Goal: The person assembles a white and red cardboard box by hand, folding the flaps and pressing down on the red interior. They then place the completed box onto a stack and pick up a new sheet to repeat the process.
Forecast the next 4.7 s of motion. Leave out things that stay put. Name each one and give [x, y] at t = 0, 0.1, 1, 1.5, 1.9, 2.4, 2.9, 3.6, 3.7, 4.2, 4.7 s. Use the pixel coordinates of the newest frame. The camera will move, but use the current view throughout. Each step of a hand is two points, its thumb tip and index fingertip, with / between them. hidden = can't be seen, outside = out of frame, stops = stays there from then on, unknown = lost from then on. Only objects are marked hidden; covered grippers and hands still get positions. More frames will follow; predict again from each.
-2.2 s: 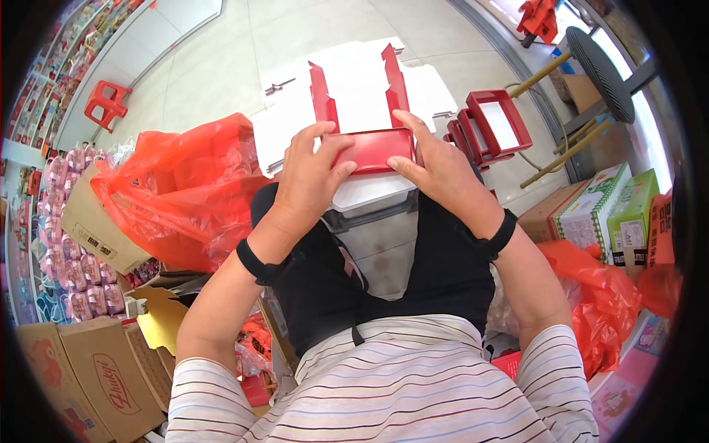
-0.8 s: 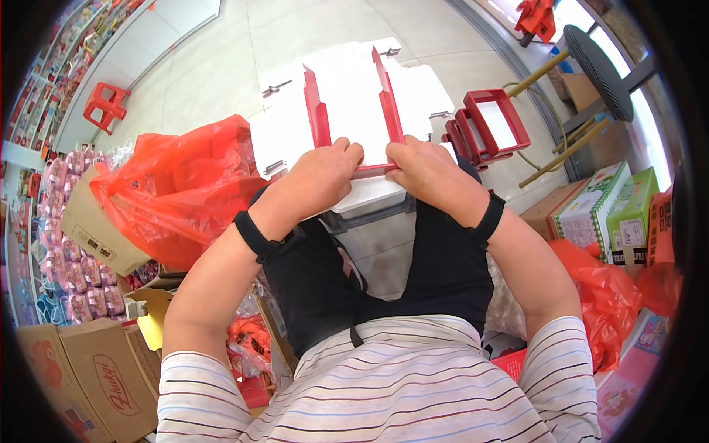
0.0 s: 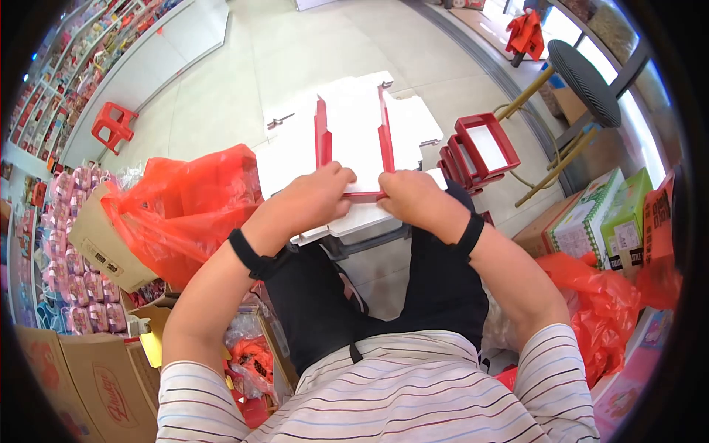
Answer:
red and white cardboard box: [354, 142] [356, 139] [357, 178] [359, 169] [356, 158] [353, 156] [351, 157] [353, 154] [352, 151] [351, 153] [359, 144]
left hand: [346, 198]/[348, 179] [359, 177]/[344, 152] [309, 218]/[326, 187] [335, 187]/[330, 183] [335, 167]/[330, 170] [341, 179]/[335, 179] [340, 184]/[336, 182] [345, 181]/[344, 178] [346, 183]/[345, 177] [319, 225]/[321, 201] [318, 205]/[329, 185]
right hand: [384, 199]/[388, 191] [375, 208]/[377, 191] [410, 190]/[390, 173] [397, 195]/[400, 186] [385, 169]/[392, 170] [381, 176]/[388, 173] [379, 177]/[385, 175] [390, 182]/[387, 177] [386, 179]/[388, 174] stops

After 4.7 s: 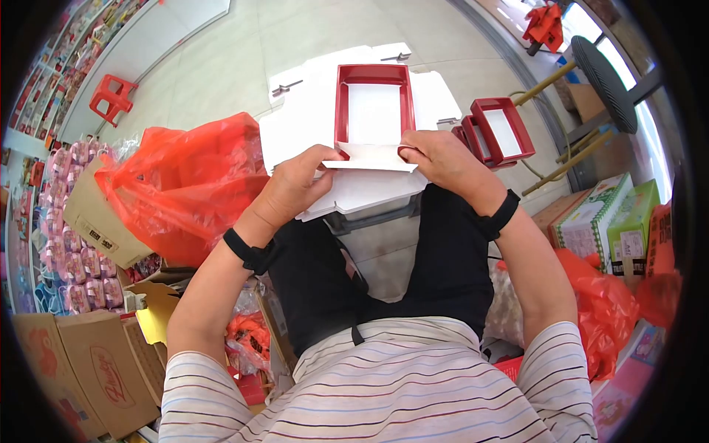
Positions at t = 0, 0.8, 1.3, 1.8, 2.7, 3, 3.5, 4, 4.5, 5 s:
left hand: [326, 180]/[340, 159] [346, 186]/[369, 161] [352, 173]/[365, 154] [360, 155]/[343, 108] [355, 171]/[357, 154] [355, 170]/[356, 155] [355, 170]/[352, 160] [355, 173]/[351, 165] [346, 183]/[349, 150] [356, 177]/[353, 164]
right hand: [402, 152]/[409, 154] [415, 181]/[405, 166] [400, 165]/[405, 157] [395, 154]/[407, 117] [401, 170]/[402, 152] [399, 167]/[399, 149] [400, 166]/[399, 150] [401, 165]/[402, 150] [425, 173]/[414, 160] [417, 168]/[412, 161]

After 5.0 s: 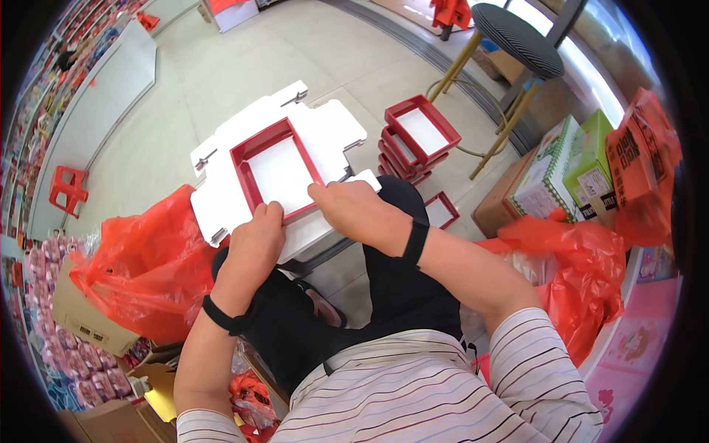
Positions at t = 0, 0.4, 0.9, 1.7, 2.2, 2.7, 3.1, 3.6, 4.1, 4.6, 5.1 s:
red and white cardboard box: [278, 174] [286, 172] [447, 101] [433, 215] [433, 217] [434, 216] [433, 219] [433, 217] [438, 212] [433, 215] [424, 220]
white and red die-cut cardboard sheet: [316, 138] [316, 138] [316, 138] [316, 138] [316, 138] [316, 138] [316, 138] [316, 138] [316, 138] [253, 188] [229, 191]
left hand: [281, 229]/[274, 218] [279, 226]/[274, 211] [272, 226]/[262, 187] [285, 232]/[263, 195] stops
right hand: [331, 204]/[325, 198] [324, 205]/[323, 202] [471, 160]/[465, 146] [450, 239]/[450, 240] [452, 233]/[452, 233] [450, 232]/[446, 235] [451, 231]/[446, 236] [449, 227]/[445, 231] [456, 206]/[452, 207] [340, 221]/[326, 184] [318, 211]/[308, 199]

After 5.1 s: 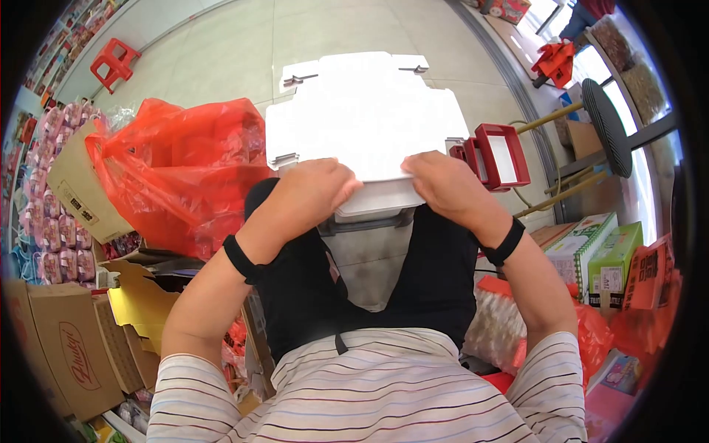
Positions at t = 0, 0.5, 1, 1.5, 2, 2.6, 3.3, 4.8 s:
white and red die-cut cardboard sheet: [363, 120] [365, 116] [365, 114] [364, 114] [363, 114] [361, 103] [367, 111] [394, 138]
left hand: [353, 188]/[345, 175] [347, 150]/[332, 150] [345, 147]/[330, 148] [344, 151]/[333, 145] [353, 172]/[352, 151] [351, 141]/[344, 136] [365, 164]/[374, 140] [329, 127]/[340, 126]
right hand: [413, 184]/[409, 168] [400, 147]/[408, 142] [397, 143]/[405, 139] [396, 146]/[404, 138] [399, 163]/[400, 143] [396, 131]/[398, 127] [380, 165]/[380, 140] [464, 191]/[462, 180]

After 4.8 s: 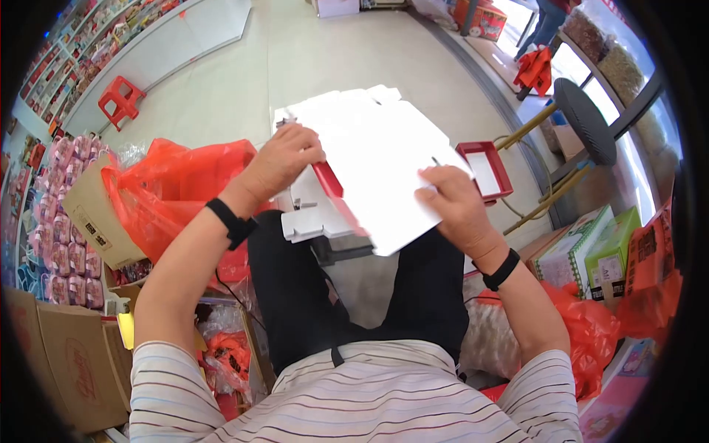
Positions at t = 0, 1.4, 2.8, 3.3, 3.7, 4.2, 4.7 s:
white and red die-cut cardboard sheet: [374, 166] [351, 146] [352, 146] [353, 145] [350, 146] [349, 153] [353, 158]
left hand: [310, 160]/[319, 158] [338, 183]/[318, 189] [339, 205]/[338, 181] [338, 200]/[338, 183] [331, 196]/[333, 188] [332, 186]/[324, 171] [349, 224]/[350, 195]
right hand: [430, 202]/[426, 192] [379, 179]/[392, 180] [377, 201]/[383, 178] [375, 198]/[381, 182] [381, 190]/[382, 185] [382, 182]/[387, 170] [364, 225]/[362, 195]

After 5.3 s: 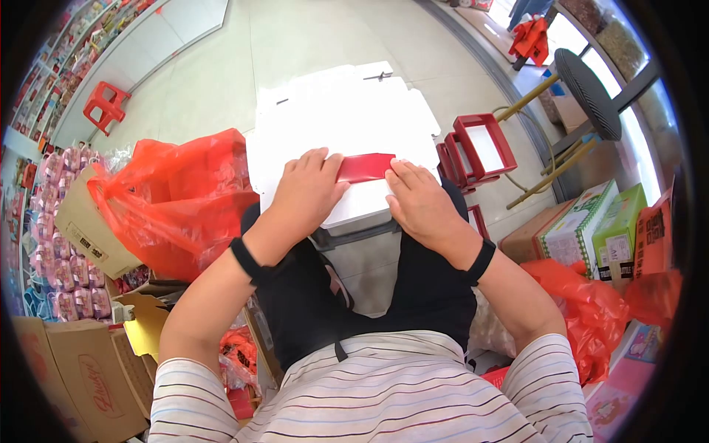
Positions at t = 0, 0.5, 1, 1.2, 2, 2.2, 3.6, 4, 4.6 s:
white and red die-cut cardboard sheet: [343, 135] [334, 124] [331, 156] [347, 149] [340, 131] stops
left hand: [342, 185]/[339, 156] [306, 161]/[322, 156] [273, 181]/[283, 176] [277, 134]/[286, 128] [329, 200]/[324, 190] [337, 186]/[327, 184] [332, 167]/[313, 174] [331, 165]/[314, 171] [330, 164]/[316, 159]
right hand: [392, 198]/[391, 170] [431, 168]/[415, 136] [405, 171]/[395, 159] [391, 205]/[381, 197] [390, 183]/[385, 177] [391, 173]/[396, 171] [381, 154]/[392, 150] stops

